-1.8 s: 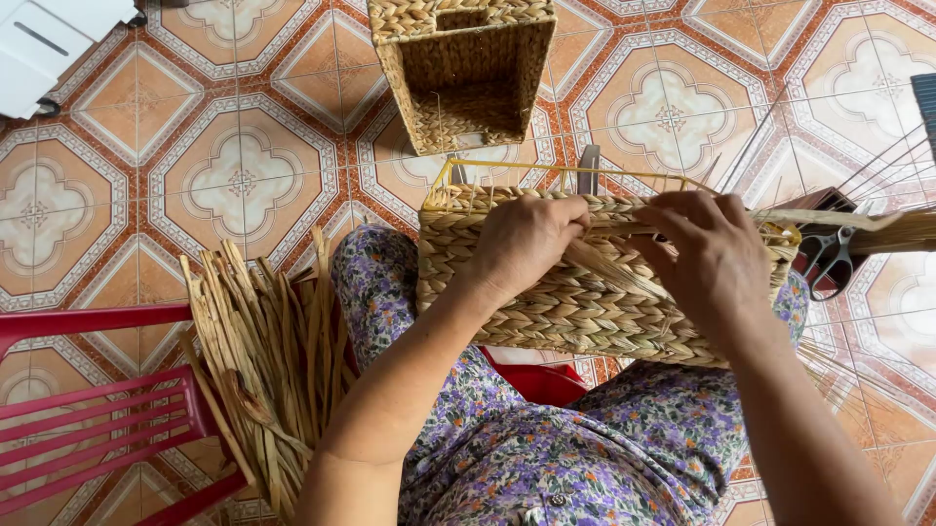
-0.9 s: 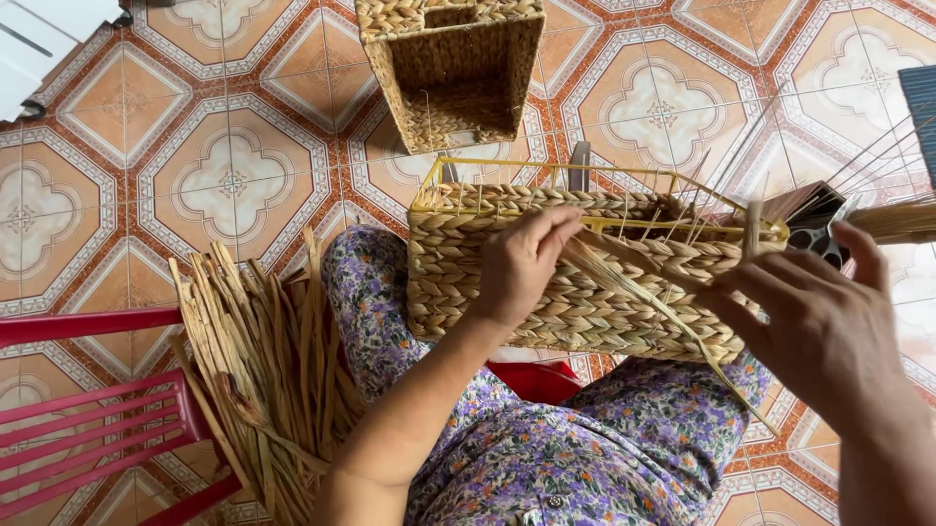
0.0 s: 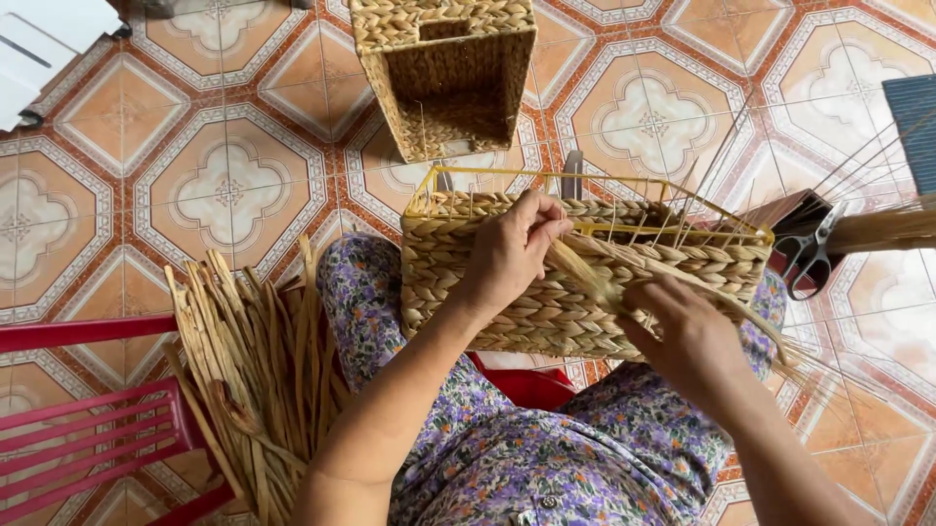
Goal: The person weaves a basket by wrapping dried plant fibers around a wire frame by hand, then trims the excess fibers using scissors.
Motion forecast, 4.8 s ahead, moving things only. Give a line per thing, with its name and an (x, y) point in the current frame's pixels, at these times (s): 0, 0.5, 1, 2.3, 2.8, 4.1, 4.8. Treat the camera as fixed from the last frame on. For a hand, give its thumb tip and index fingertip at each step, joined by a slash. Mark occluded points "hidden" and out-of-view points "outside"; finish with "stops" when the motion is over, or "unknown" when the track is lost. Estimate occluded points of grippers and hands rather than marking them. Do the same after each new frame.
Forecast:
dried fiber strand: (687, 282) (691, 271) (637, 256) (687, 287) (679, 296) (688, 322) (688, 322)
dried fiber strand: (614, 297) (690, 193) (674, 312) (586, 245) (580, 216) (603, 232) (644, 227)
left hand: (567, 224)/(560, 216) (573, 241)/(565, 231) (564, 270)/(577, 254) (576, 286)/(552, 258) (561, 256)/(558, 206) (578, 212)/(586, 204) (628, 238)/(620, 227)
right hand: (624, 321)/(629, 301) (804, 149)/(807, 147) (673, 255)/(655, 237) (596, 184)/(554, 184) (595, 211)/(570, 202) (652, 219)/(627, 224) (662, 253)/(651, 232)

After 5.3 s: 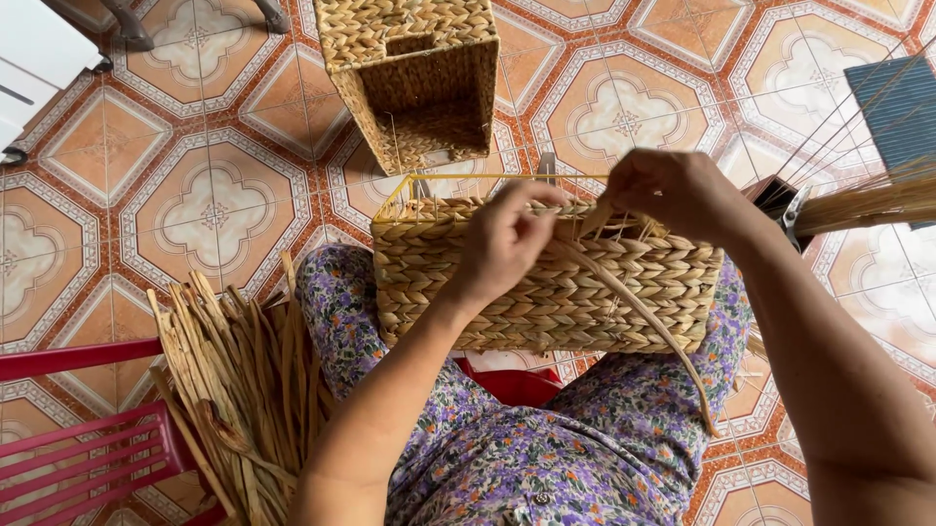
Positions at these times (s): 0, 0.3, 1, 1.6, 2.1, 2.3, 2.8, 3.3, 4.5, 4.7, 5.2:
dried fiber strand: (655, 321) (655, 321) (655, 321) (655, 321) (655, 321) (655, 321) (624, 281) (588, 260) (620, 232) (617, 231) (668, 239)
dried fiber strand: (597, 216) (576, 196) (558, 144) (638, 259) (558, 304) (551, 302) (660, 274) (607, 246) (643, 304) stops
left hand: (552, 215)/(558, 204) (540, 265)/(541, 232) (529, 230)/(528, 211) (505, 246)/(530, 217) (481, 235)/(491, 222) (471, 232)/(483, 228) (508, 244)/(516, 222) (544, 242)/(551, 226) (571, 222)/(576, 214) (561, 215)/(568, 203) (568, 219)/(564, 211)
right hand: (615, 201)/(612, 193) (565, 169)/(561, 164) (541, 99)/(531, 96) (711, 311)/(714, 293) (566, 377)/(565, 351) (564, 373)/(555, 352) (620, 300)/(624, 279) (593, 286)/(605, 267) (645, 234)/(662, 227) (642, 236)/(659, 228) (691, 245)/(717, 241)

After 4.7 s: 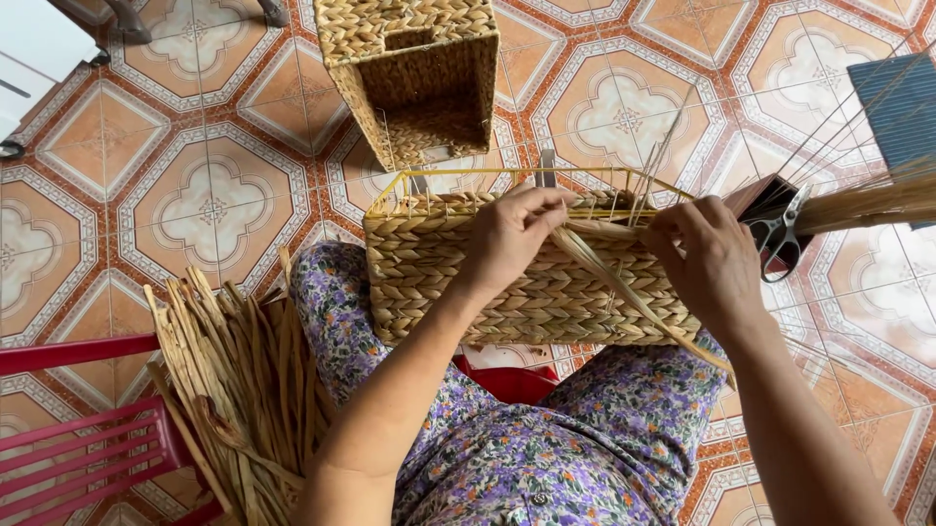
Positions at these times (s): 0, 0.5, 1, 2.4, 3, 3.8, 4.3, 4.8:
partly woven wire-frame basket: (538, 263) (544, 263) (546, 261) (557, 251) (557, 251) (539, 263) (527, 262) (530, 261)
dried fiber strand: (622, 232) (674, 241) (668, 236) (618, 230) (640, 235) (682, 247) (711, 258) (716, 255)
dried fiber strand: (641, 304) (645, 310) (657, 310) (623, 278) (623, 278) (636, 306) (610, 295) (600, 294)
long dried fiber strip: hidden hidden hidden (210, 362) (118, 383) (388, 291) (588, 223) (685, 258)
left hand: (565, 215)/(572, 203) (573, 219)/(568, 211) (561, 216)/(561, 209) (245, 376)/(242, 376) (97, 359)/(110, 342) (542, 241)/(542, 223) (543, 236)/(539, 228) (542, 238)/(541, 231)
right hand: (646, 237)/(664, 229) (696, 247)/(722, 243) (721, 245)/(731, 244) (668, 276)/(662, 270) (704, 273)/(701, 256) unknown

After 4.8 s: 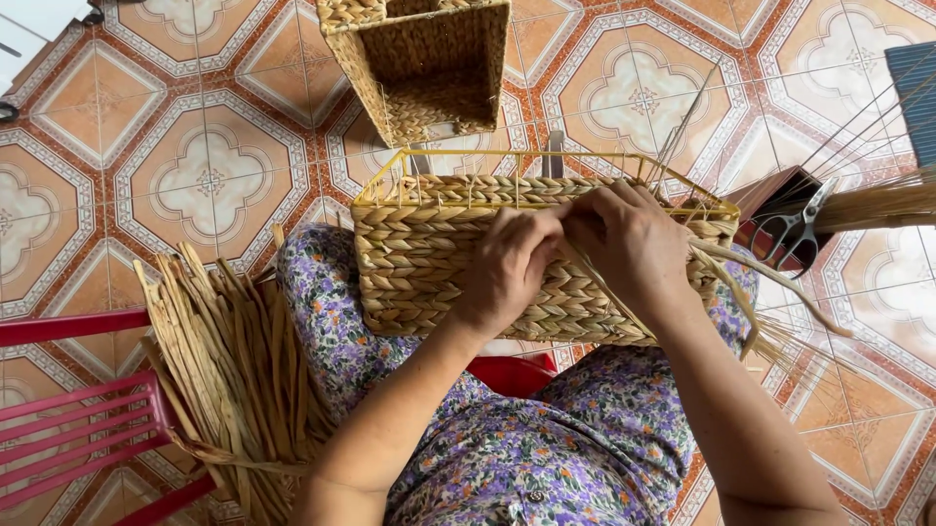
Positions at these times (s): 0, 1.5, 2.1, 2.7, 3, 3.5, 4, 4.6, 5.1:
partly woven wire-frame basket: (541, 254) (534, 255) (531, 260) (515, 264) stops
dried fiber strand: (746, 263) (644, 257) (644, 265) (648, 263) (650, 262) hidden hidden hidden hidden
dried fiber strand: (614, 292) (661, 301) (659, 308) (638, 288) (628, 279) hidden hidden hidden hidden
long dried fiber strip: (709, 263) (752, 228) (669, 235) (618, 220) (719, 237) (693, 244) (715, 227) (685, 313) (682, 320)
left hand: (558, 236)/(557, 229) (599, 225)/(604, 209) (599, 234)/(603, 206) (593, 226)/(603, 214) (592, 215)/(605, 202) (604, 220)/(610, 208) (600, 210)/(592, 209) (609, 225)/(628, 213) (602, 223)/(602, 206)
right hand: (566, 224)/(582, 211) (652, 235)/(671, 215) (643, 241)/(653, 226) (619, 238)/(643, 231) (660, 254)/(682, 229) (658, 248)/(661, 234) (634, 235)/(633, 214) (649, 259)/(677, 218) (665, 282)/(683, 260)

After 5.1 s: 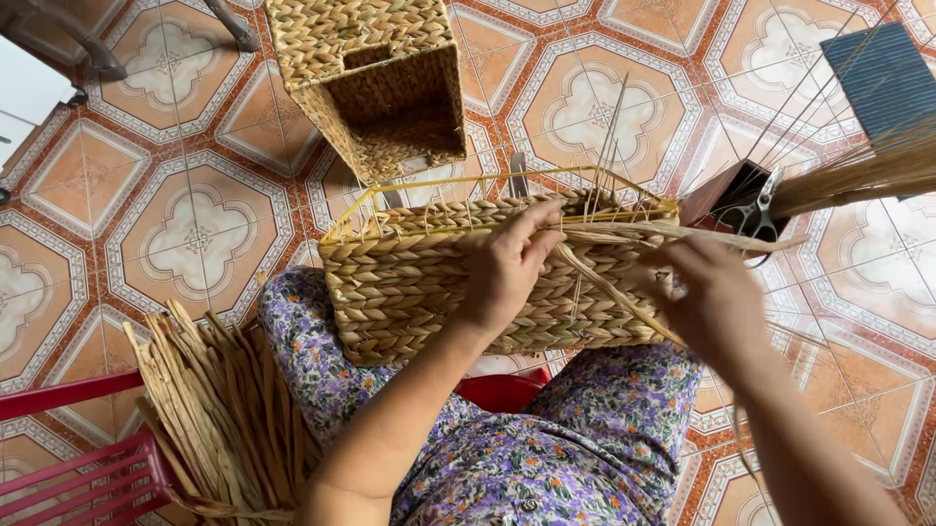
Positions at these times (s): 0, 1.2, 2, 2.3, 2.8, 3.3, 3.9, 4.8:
long dried fiber strip: (643, 314) (698, 201) (649, 227) (681, 230) (731, 258) (672, 203) (664, 233) (726, 211)
left hand: (558, 228)/(556, 212) (592, 227)/(589, 229) (592, 226)/(594, 207) (591, 218)/(585, 211) (605, 222)/(595, 217) (606, 215)/(614, 205) (620, 236)/(638, 222) (628, 231)/(622, 227)
right hand: (626, 279)/(642, 256) (618, 246)/(615, 221) (656, 235)/(685, 220) (620, 285)/(640, 264) (636, 247)/(643, 235) (617, 254)/(617, 245) (682, 245)/(688, 236) (662, 232)/(653, 197)

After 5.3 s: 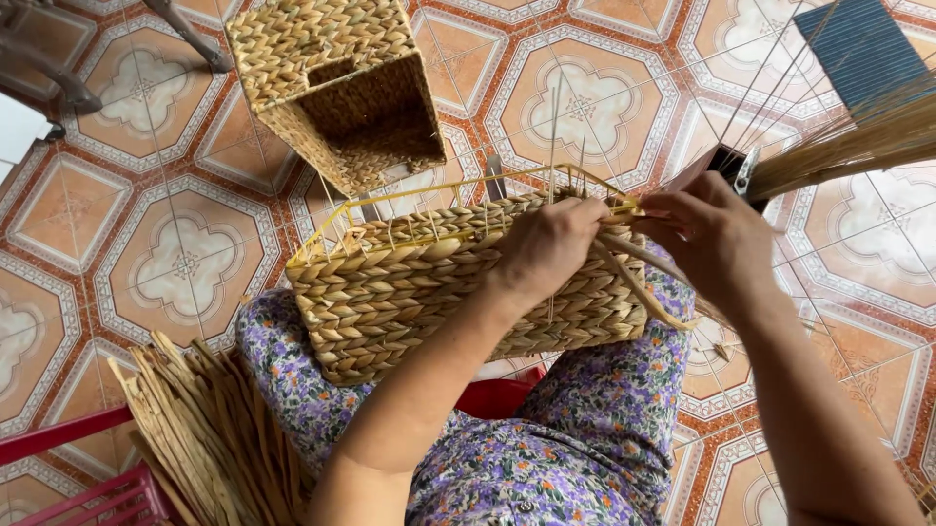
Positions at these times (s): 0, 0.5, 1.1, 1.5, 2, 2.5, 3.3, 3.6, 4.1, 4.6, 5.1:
partly woven wire-frame basket: (468, 278) (470, 273) (469, 276) (467, 274) (465, 277) (465, 280) (464, 278) (465, 284) (461, 283) (459, 282) (452, 289)
long dried fiber strip: (643, 256) (646, 222) (652, 220) (708, 188) (662, 275) (663, 251) (650, 216) (642, 180) (631, 175) (631, 166) (611, 189)
left hand: (596, 220)/(595, 224) (585, 219)/(584, 208) (625, 227)/(614, 220) (598, 219)/(595, 216) (616, 206)/(612, 216) (615, 211)/(612, 204) (637, 230)/(627, 210) (627, 249)/(621, 236) (620, 252)/(616, 240) (614, 244)/(619, 224) (609, 235)/(609, 203)
right hand: (638, 230)/(647, 212) (668, 221)/(693, 216) (669, 225)/(679, 217) (629, 218)/(619, 199) (647, 227)/(646, 197) (650, 222)/(653, 222) (671, 219)/(664, 201) (636, 211)/(638, 201) (626, 234)/(623, 221) (639, 212)/(630, 210) (623, 209)/(606, 211)

